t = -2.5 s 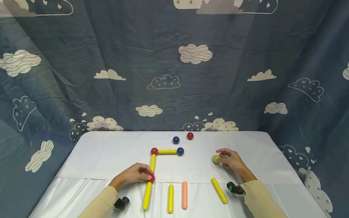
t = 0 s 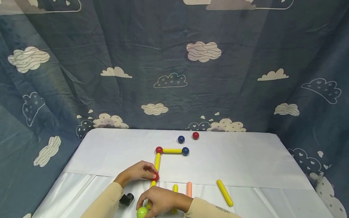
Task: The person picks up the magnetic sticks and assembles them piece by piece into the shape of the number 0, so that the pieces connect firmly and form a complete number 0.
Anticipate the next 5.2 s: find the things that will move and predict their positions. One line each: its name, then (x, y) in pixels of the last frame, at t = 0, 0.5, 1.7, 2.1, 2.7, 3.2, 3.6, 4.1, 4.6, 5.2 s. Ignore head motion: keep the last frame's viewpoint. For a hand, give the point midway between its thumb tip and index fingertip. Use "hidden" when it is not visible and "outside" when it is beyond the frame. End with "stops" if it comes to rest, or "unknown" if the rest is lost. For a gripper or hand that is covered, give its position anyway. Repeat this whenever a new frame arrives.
yellow magnetic stick: (175, 196) (175, 196) (175, 196) (175, 196) (175, 204) (171, 208) (170, 216) outside stops
right hand: (147, 212) (147, 217) (154, 210) (175, 194) (178, 201) (178, 207) (176, 213) (172, 217) outside (173, 203)

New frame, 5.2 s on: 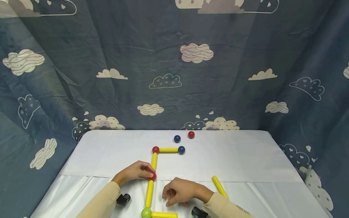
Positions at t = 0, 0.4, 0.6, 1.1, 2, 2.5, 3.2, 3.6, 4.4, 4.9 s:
blue magnetic ball: (177, 139) (177, 139) (177, 139) (177, 138) (179, 143) (186, 180) (185, 214) (182, 214) stops
right hand: (170, 200) (178, 159) (180, 143) (180, 138) (182, 144) (188, 181) (186, 216) outside (183, 215) (185, 199)

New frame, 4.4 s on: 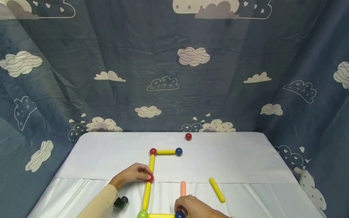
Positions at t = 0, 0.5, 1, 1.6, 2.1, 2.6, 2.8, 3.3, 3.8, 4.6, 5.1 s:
pink magnetic stick: (183, 190) (183, 190) (183, 194) (181, 195) stops
right hand: (181, 216) (182, 200) (184, 184) (182, 186) (182, 187) (182, 188) (182, 188) (185, 178) (194, 142) (193, 135) (193, 135)

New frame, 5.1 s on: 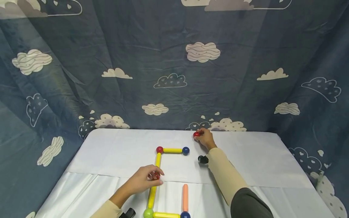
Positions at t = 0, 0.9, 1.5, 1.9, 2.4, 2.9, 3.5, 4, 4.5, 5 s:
red magnetic ball: (197, 135) (197, 135) (198, 138) (198, 147) (191, 164) (187, 174) (186, 179) stops
yellow magnetic stick: (224, 197) (224, 197) (224, 197) (224, 197) (224, 197) (224, 197) (224, 197) (224, 197) (224, 197) (228, 204)
left hand: (169, 178) (192, 216) stops
right hand: (201, 134) (201, 135) (202, 136) (201, 144) (195, 161) (190, 172) (189, 176) (197, 173) (220, 178) (222, 184)

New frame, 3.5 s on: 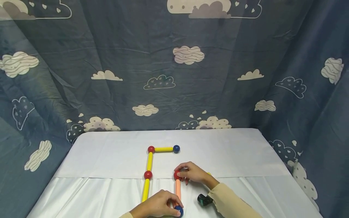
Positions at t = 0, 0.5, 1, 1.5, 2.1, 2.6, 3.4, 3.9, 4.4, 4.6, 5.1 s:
yellow magnetic stick: (209, 174) (209, 174) (209, 174) (214, 183) (204, 171) (188, 160) (177, 158) stops
right hand: (180, 171) (187, 168) (209, 171) (211, 177) (202, 165) (189, 154) (182, 154) stops

